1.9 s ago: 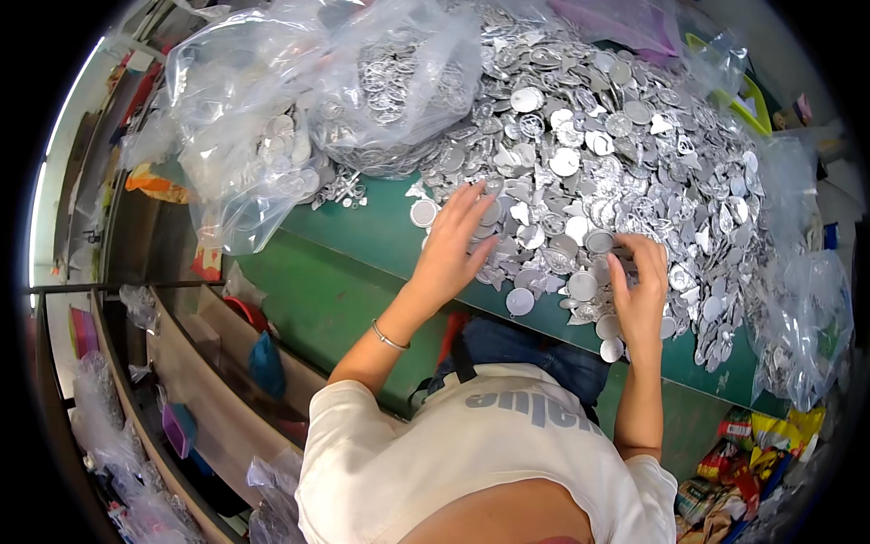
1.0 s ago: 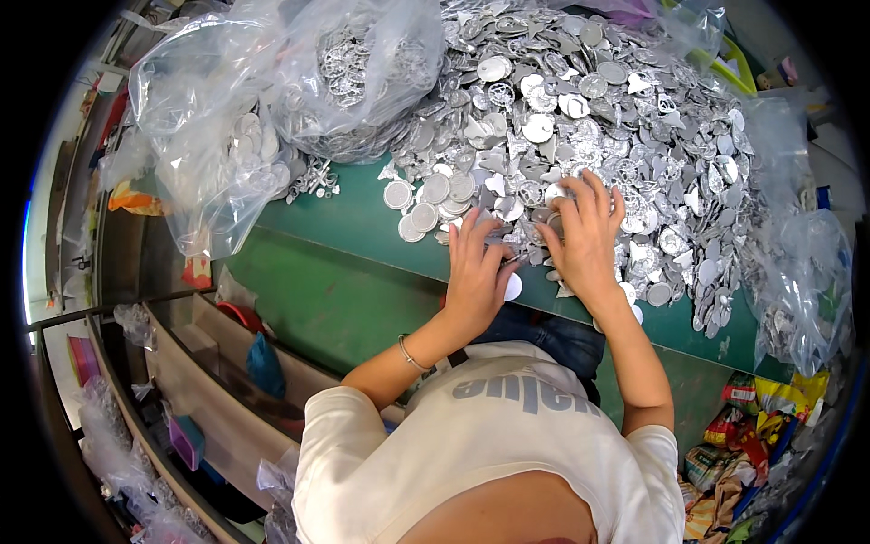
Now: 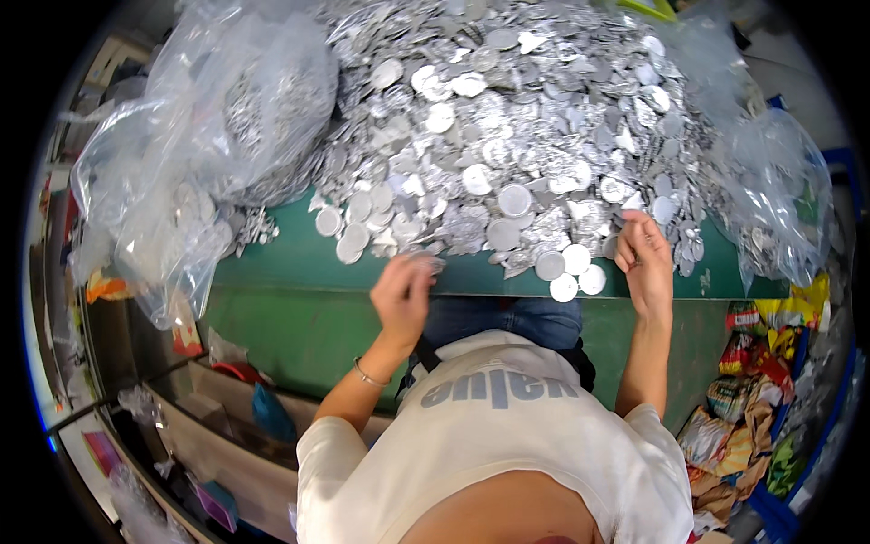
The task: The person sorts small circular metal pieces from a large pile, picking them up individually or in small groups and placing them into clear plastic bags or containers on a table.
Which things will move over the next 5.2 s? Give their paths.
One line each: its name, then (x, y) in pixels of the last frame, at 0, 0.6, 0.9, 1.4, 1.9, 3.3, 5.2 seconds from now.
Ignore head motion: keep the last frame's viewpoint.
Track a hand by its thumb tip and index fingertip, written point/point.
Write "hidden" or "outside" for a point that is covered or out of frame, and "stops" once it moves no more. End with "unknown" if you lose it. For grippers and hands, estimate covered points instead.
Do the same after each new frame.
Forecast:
stack of embossed metal discs: (430, 267) (544, 263) (534, 269) hidden hidden (597, 211) (610, 139)
small bunch of smooth metal discs: (621, 219) (596, 225) (668, 226) (655, 217) (691, 211) (641, 216) (687, 172)
left hand: (429, 268)/(427, 258) (541, 250)/(556, 240) (548, 243)/(560, 243) (596, 239)/(610, 215) (595, 207)/(611, 184) (609, 179)/(626, 192) (617, 110)/(637, 134)
right hand: (637, 221)/(622, 214) (581, 223)/(599, 217) (679, 209)/(665, 197) (636, 217)/(659, 201) (689, 198)/(695, 193) (630, 237)/(637, 233) (700, 146)/(675, 142)

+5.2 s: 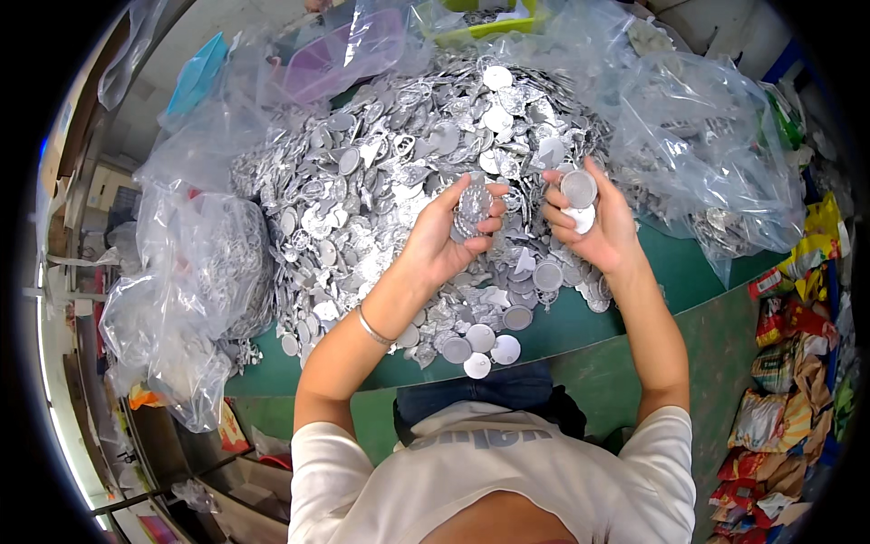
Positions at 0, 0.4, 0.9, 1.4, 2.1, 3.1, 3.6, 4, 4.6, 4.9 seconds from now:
stack of embossed metal discs: (470, 212) (468, 204) (466, 177) (464, 152) hidden (397, 166) (398, 184) (399, 199) (401, 220) (396, 248)
small bunch of smooth metal discs: (578, 199) (569, 187) (565, 158) (560, 164) hidden (511, 130) (534, 139) (554, 147) (520, 140) (503, 137)
left hand: (469, 177)/(499, 190) (478, 167)/(495, 173) (485, 132)/(492, 113) (471, 155)/(481, 140) (422, 90)/(422, 71) (388, 122)/(406, 130) (442, 154)/(450, 137) (442, 146)/(444, 130) (389, 197)/(408, 192) (381, 219)/(413, 204)
right hand: (588, 159)/(548, 174) (554, 195)/(553, 184) (553, 160)/(565, 151) (553, 168)/(560, 158) (509, 102)/(517, 95) (502, 140)/(518, 116) (506, 129)/(525, 130) (546, 113)/(544, 131) (459, 144)/(467, 124) (476, 142)/(489, 133)

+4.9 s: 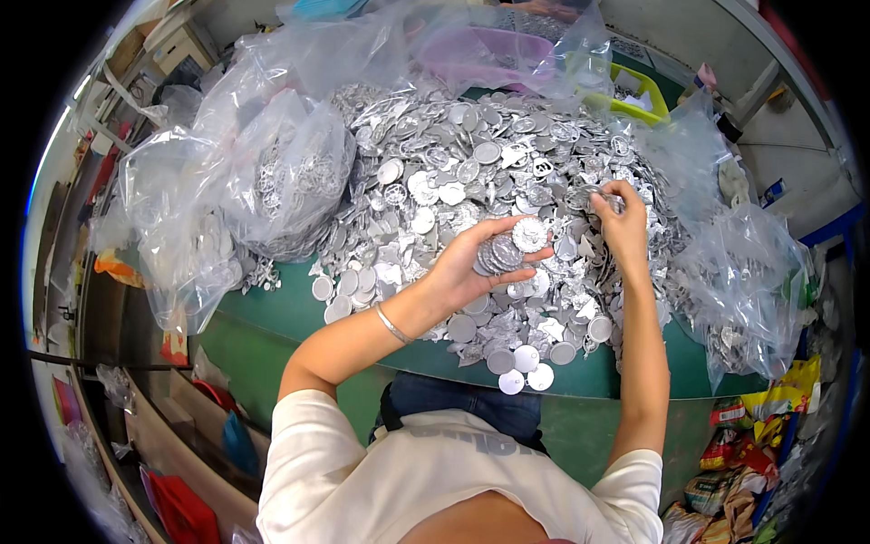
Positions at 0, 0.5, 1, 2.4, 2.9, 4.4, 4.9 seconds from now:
stack of embossed metal discs: (504, 249) (491, 309) (475, 326) (189, 208) hidden hidden hidden
small bunch of smooth metal discs: (613, 204) (560, 281) (545, 291) (397, 319) (456, 289) (449, 289) (363, 307)
clear plastic bag of round discs: (181, 227) (181, 227) (181, 227) (181, 227) (193, 256) (192, 258) (185, 265)
left hand: (509, 219)/(534, 220) (489, 282)/(514, 270) (469, 305)/(493, 290) (192, 196)/(184, 193) (239, 217)/(238, 199) (202, 236)/(200, 240) (346, 310)/(349, 300)
right hand: (591, 197)/(602, 195) (541, 278)/(539, 265) (522, 277)/(516, 268) (385, 322)/(379, 304) (446, 289)/(442, 278) (437, 287)/(435, 280) (370, 317)/(371, 306)

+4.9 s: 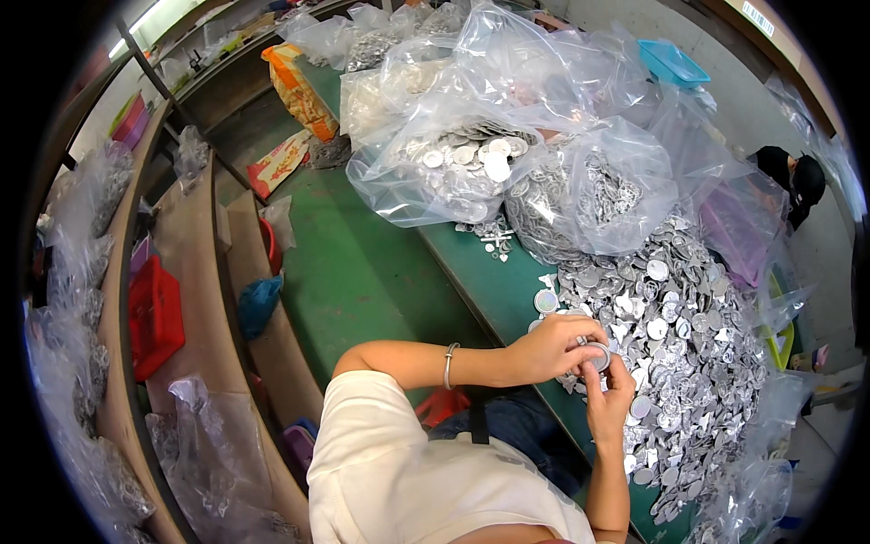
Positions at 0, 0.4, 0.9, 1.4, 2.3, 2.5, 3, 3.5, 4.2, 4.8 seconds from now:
small bunch of smooth metal discs: (597, 358) (599, 366) (604, 364) (633, 364) (743, 319) (759, 291) (794, 344) (814, 387) hidden hidden
clear plastic bag of round discs: (442, 154) (442, 154) (472, 148) (493, 131) (524, 128) stops
left hand: (597, 355)/(601, 348) (382, 181)/(333, 187) (494, 116)/(502, 113) (477, 163)/(445, 133) (541, 344)/(552, 327) (540, 344)/(552, 330) (538, 348)/(552, 339) (535, 341)/(546, 335) (535, 336)/(545, 331) (658, 363)/(679, 337)
right hand: (586, 366)/(589, 356) (594, 366)/(589, 369) (599, 366)/(594, 365) (634, 366)/(630, 365) (745, 323)/(744, 317) (759, 294)/(759, 293) (784, 339)/(789, 341) (817, 389)/(812, 389) (765, 407)/(764, 413) (772, 393)/(769, 393)

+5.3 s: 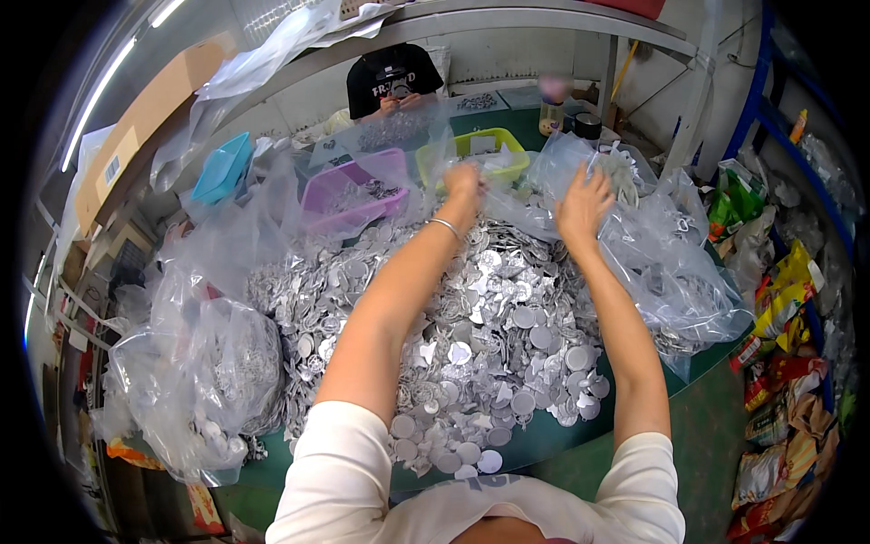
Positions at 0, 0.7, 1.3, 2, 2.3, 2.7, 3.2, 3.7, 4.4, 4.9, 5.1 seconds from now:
crumpled clear plastic bag: (555, 180) (548, 182) (541, 210) stops
handful of plain silver discs: hidden hidden hidden (527, 396) (507, 385) (502, 383) (497, 382) (491, 380) (491, 406) (489, 407) (496, 381)
handful of plain silver discs: hidden hidden (541, 330) (576, 368) (621, 369) (608, 349) (625, 370) (644, 365) (612, 353) (621, 374) (614, 371)
left hand: (474, 161)/(481, 164) (498, 182)/(504, 167) (486, 351)/(496, 325) (525, 407)/(528, 386) (509, 379)/(511, 376) (542, 399)/(541, 378) (545, 395)/(544, 385) (497, 365)/(502, 365) (494, 376)/(507, 399) (497, 383)/(516, 384) (516, 370)/(516, 361)
right hand: (564, 188)/(582, 173) (521, 224)/(526, 207) (542, 326)/(546, 310) (581, 366)/(572, 355) (599, 365)/(603, 349) (608, 346)/(607, 343) (604, 374)/(607, 358) (638, 360)/(641, 351) (600, 349)/(603, 343) (633, 348)/(624, 356) (627, 343)/(612, 357)

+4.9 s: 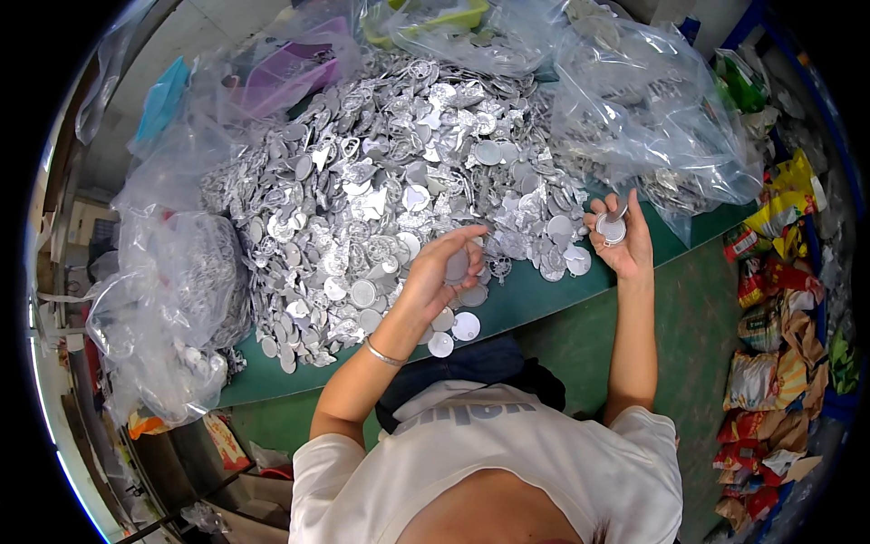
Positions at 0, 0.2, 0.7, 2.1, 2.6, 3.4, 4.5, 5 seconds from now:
handful of plain silver discs: (457, 262) (462, 231) (473, 152) hidden (388, 316) (364, 301) (291, 355) (272, 328)
handful of plain silver discs: (612, 224) (602, 218) (595, 227) (555, 289) (495, 274) (465, 285) (403, 293) (345, 316)
left hand: (463, 233)/(486, 233) (485, 217)/(485, 208) (490, 153)/(477, 154) (470, 288)/(480, 274) (371, 289)/(385, 284) (380, 295)/(363, 277) (300, 339)/(284, 329) (281, 316)/(275, 316)
right hand: (623, 195)/(613, 203) (616, 187)/(599, 201) (606, 190)/(596, 205) (559, 266)/(554, 266) (470, 262)/(461, 262) (445, 286)/(441, 288) (391, 268)/(388, 273) (324, 307)/(322, 308)

